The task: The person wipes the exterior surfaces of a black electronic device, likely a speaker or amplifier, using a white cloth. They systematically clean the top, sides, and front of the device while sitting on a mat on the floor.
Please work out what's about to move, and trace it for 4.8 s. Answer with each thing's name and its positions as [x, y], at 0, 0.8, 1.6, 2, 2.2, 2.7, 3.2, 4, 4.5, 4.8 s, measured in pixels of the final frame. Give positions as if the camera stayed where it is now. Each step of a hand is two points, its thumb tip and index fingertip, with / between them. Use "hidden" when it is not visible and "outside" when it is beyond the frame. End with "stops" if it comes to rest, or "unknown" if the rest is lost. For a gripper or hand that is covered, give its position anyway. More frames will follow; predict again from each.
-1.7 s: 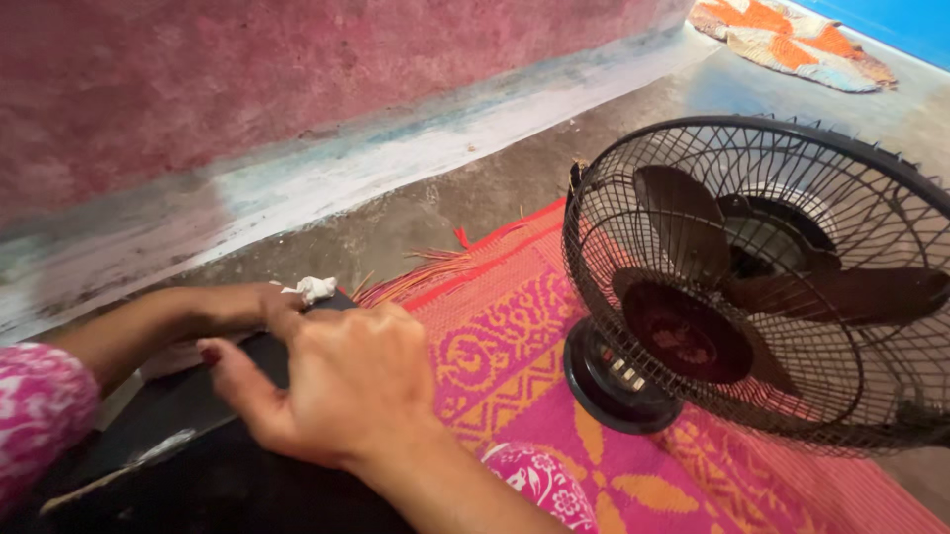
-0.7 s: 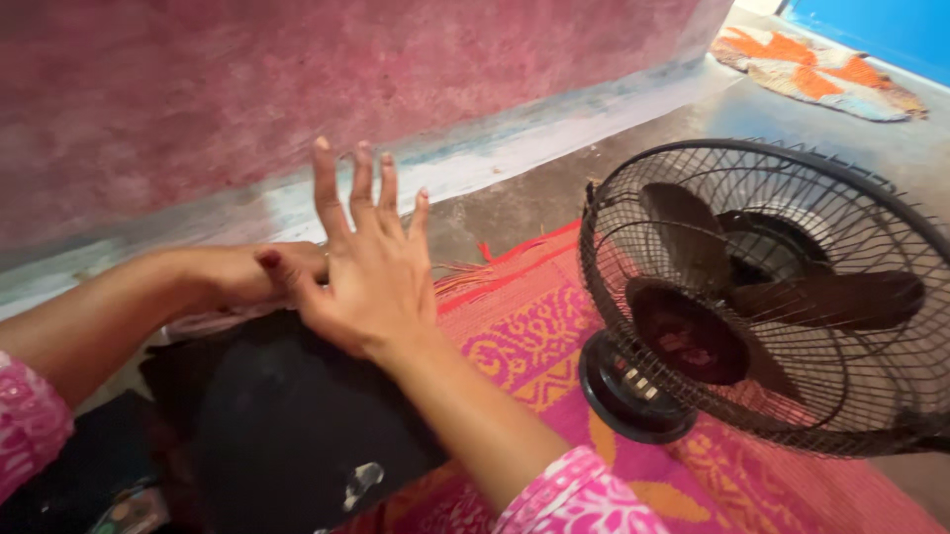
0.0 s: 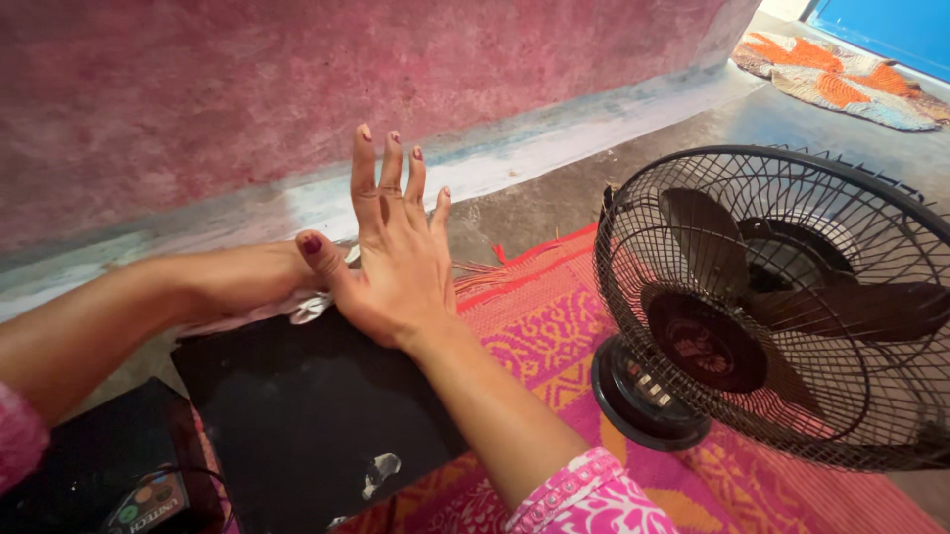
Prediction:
white cloth: [289, 309] [204, 320] [193, 364] [186, 350] [165, 352] [181, 401] [169, 392] [185, 363] [271, 304] [132, 375]
black speaker box with red front: [319, 415] [326, 405] [322, 406] [322, 399] [312, 392] [299, 367] [300, 367] [317, 383] [302, 364] [307, 382]
left hand: [351, 269]/[359, 296] [249, 300]/[240, 324] [241, 310]/[254, 321] [222, 316]/[234, 328] [229, 300]/[230, 318] [253, 302]/[255, 317] [236, 283]/[242, 298] [259, 297]/[264, 318] [266, 318]/[266, 336] [247, 293]/[246, 321]
right hand: [297, 242]/[366, 132] [295, 230]/[362, 160] [307, 252]/[355, 267] [306, 243]/[365, 264] [300, 236]/[357, 254] [279, 224]/[334, 259] [275, 223]/[329, 260] [282, 236]/[334, 263] [285, 236]/[336, 269] [280, 235]/[329, 265]

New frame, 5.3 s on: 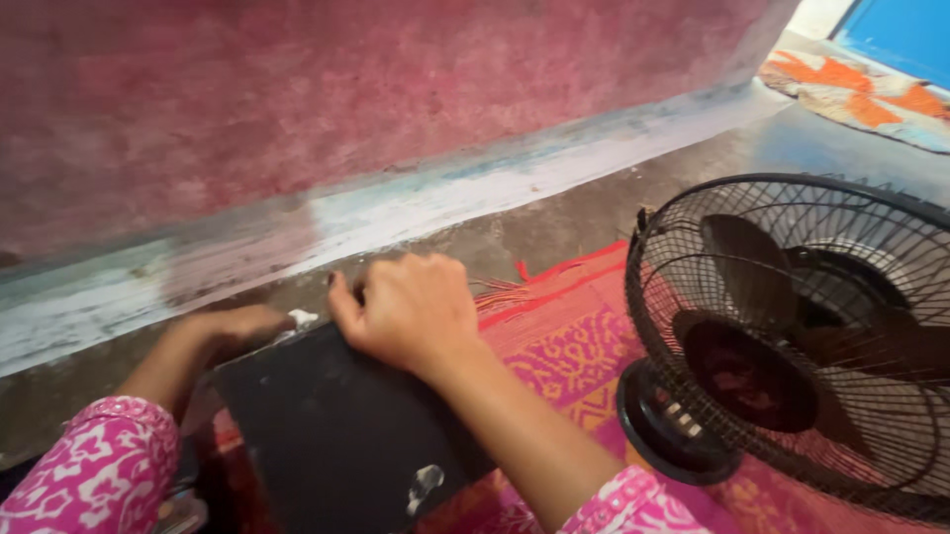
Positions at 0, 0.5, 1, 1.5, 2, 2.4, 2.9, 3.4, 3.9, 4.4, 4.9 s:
white cloth: [298, 320] [219, 382] [151, 397] [240, 375] [235, 383] [270, 412] [241, 361] [318, 489] [220, 313] [323, 483] [244, 404]
black speaker box with red front: [350, 427] [358, 416] [364, 408] [364, 385] [349, 358] [354, 351] [350, 344] [346, 328] [351, 325] [347, 328] [344, 332]
left hand: [294, 324]/[291, 350] [291, 322]/[290, 344] [303, 312]/[271, 331] [208, 299]/[241, 323] [201, 316]/[249, 310] [260, 353]/[291, 351] [209, 296]/[245, 294] [279, 381]/[308, 379] [197, 266]/[230, 264] [283, 388]/[307, 378] [230, 282]/[259, 280]
right hand: [334, 279]/[381, 311] [342, 276]/[380, 302] [336, 263]/[376, 289] [285, 304]/[299, 267] [207, 340]/[216, 276] [220, 323]/[214, 270] [220, 315]/[218, 274] [224, 291]/[218, 256] [230, 283]/[221, 250] [232, 294]/[219, 262] [232, 296]/[209, 257]

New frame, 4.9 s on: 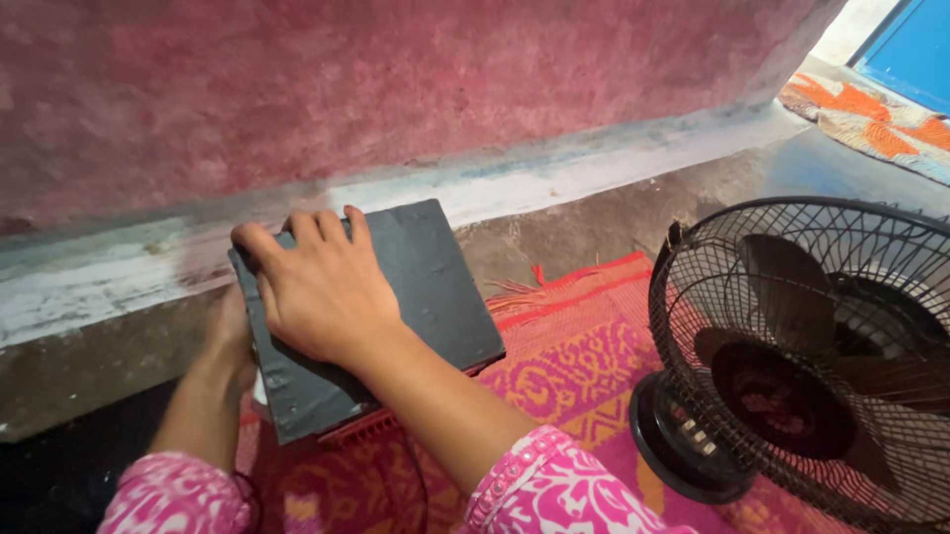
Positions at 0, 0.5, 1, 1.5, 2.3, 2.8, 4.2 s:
white cloth: [258, 386] [274, 391] [272, 389] [269, 386] [253, 347] [296, 450] [242, 304]
left hand: [255, 261]/[283, 262] [261, 322]/[289, 310] [287, 298]/[307, 286] [246, 302]/[275, 295] [219, 251]/[262, 255] [269, 342]/[305, 347] [222, 243]/[255, 234]

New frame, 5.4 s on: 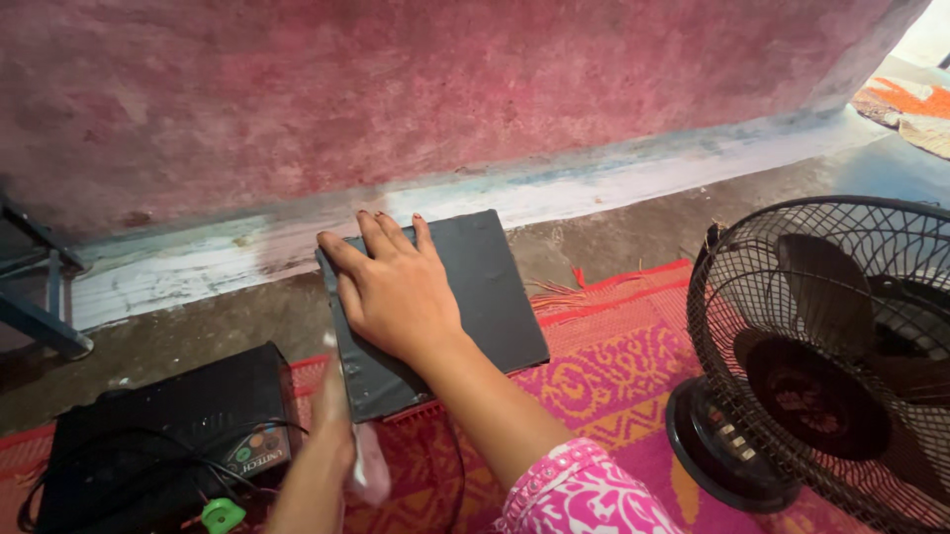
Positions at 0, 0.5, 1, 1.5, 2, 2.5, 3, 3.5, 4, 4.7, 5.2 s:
white cloth: [364, 445] [313, 291] [373, 468] [324, 304] [329, 364] [309, 279] [308, 288] [348, 419] [309, 291] [312, 289] [343, 397]
left hand: [335, 339]/[367, 339] [302, 234]/[335, 225] [337, 362]/[361, 352] [312, 243]/[348, 244] [311, 295]/[349, 286] [329, 264]/[362, 256] [292, 238]/[329, 229] [335, 334]/[353, 323] [304, 261]/[324, 249] [309, 283]/[310, 254] [315, 329]/[336, 358]

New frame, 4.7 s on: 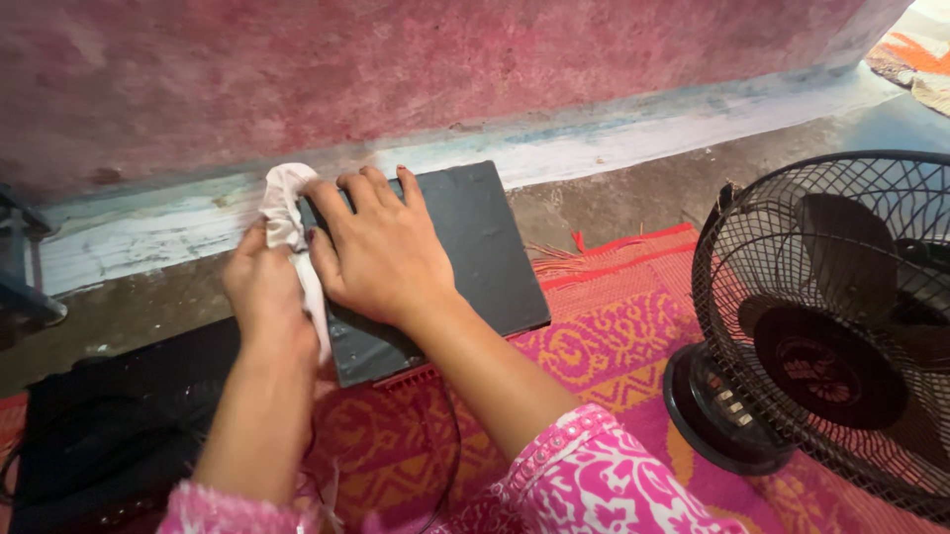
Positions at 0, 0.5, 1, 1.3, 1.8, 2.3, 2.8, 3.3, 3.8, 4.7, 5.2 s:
white cloth: [295, 245] [334, 358] [311, 267] [320, 319] [301, 256] [292, 211] [313, 305] [318, 326] [323, 317] [339, 337] [304, 226]
left hand: [292, 238]/[291, 206] [301, 288]/[324, 318] [293, 213]/[291, 209] [300, 284]/[315, 287] [283, 229]/[292, 230] [278, 201]/[289, 203] [294, 267]/[305, 273] [295, 274]/[303, 254] [314, 269]/[335, 277] [327, 303]/[349, 317] [293, 198]/[312, 209]
right hand: [317, 235]/[313, 185] [316, 232]/[316, 185] [330, 230]/[321, 182] [331, 226]/[321, 178] [329, 228]/[314, 181] [329, 227]/[312, 177] [327, 222]/[312, 179] [321, 224]/[306, 178] [326, 220]/[309, 174] stops

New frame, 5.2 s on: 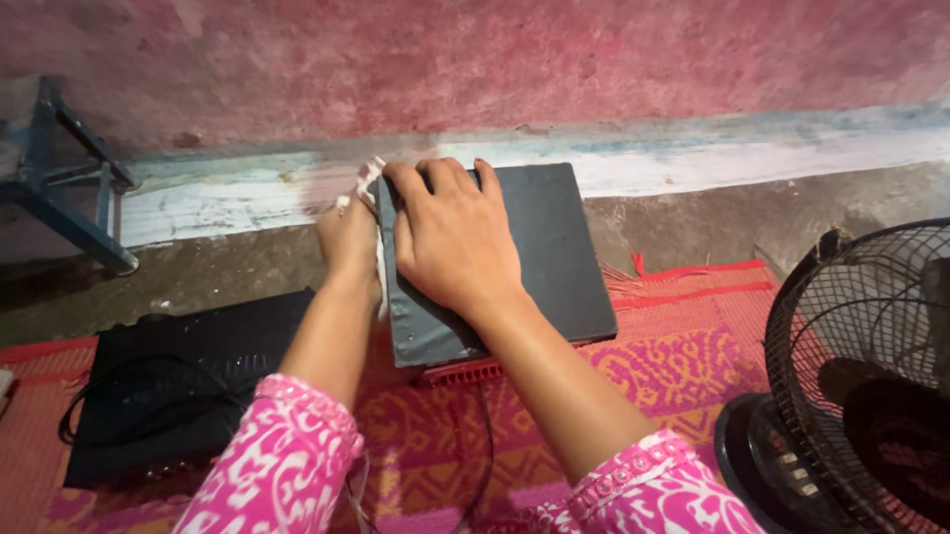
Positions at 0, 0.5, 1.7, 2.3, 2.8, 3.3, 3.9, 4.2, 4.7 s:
white cloth: [371, 215] [381, 334] [372, 232] [394, 385] [375, 310] [382, 297] [388, 273] [420, 222] [454, 205]
black speaker box with red front: [494, 267] [490, 268] [493, 271] [492, 270] [490, 269] [494, 264] [490, 253] [483, 244] [483, 244]
left hand: [366, 186]/[382, 199] [372, 274]/[386, 279] [378, 204]/[392, 213] [385, 306]/[403, 316] [387, 284]/[401, 293] [382, 267]/[406, 270] [361, 210]/[377, 228] [405, 148]/[380, 151] [433, 158]/[377, 132]
right hand: [405, 212]/[395, 168] [399, 214]/[388, 170] [404, 226]/[398, 172] [403, 222]/[393, 169] [407, 221]/[398, 169] [407, 214]/[397, 165] [418, 182]/[395, 149] [449, 119]/[407, 120] [477, 180]/[450, 127]

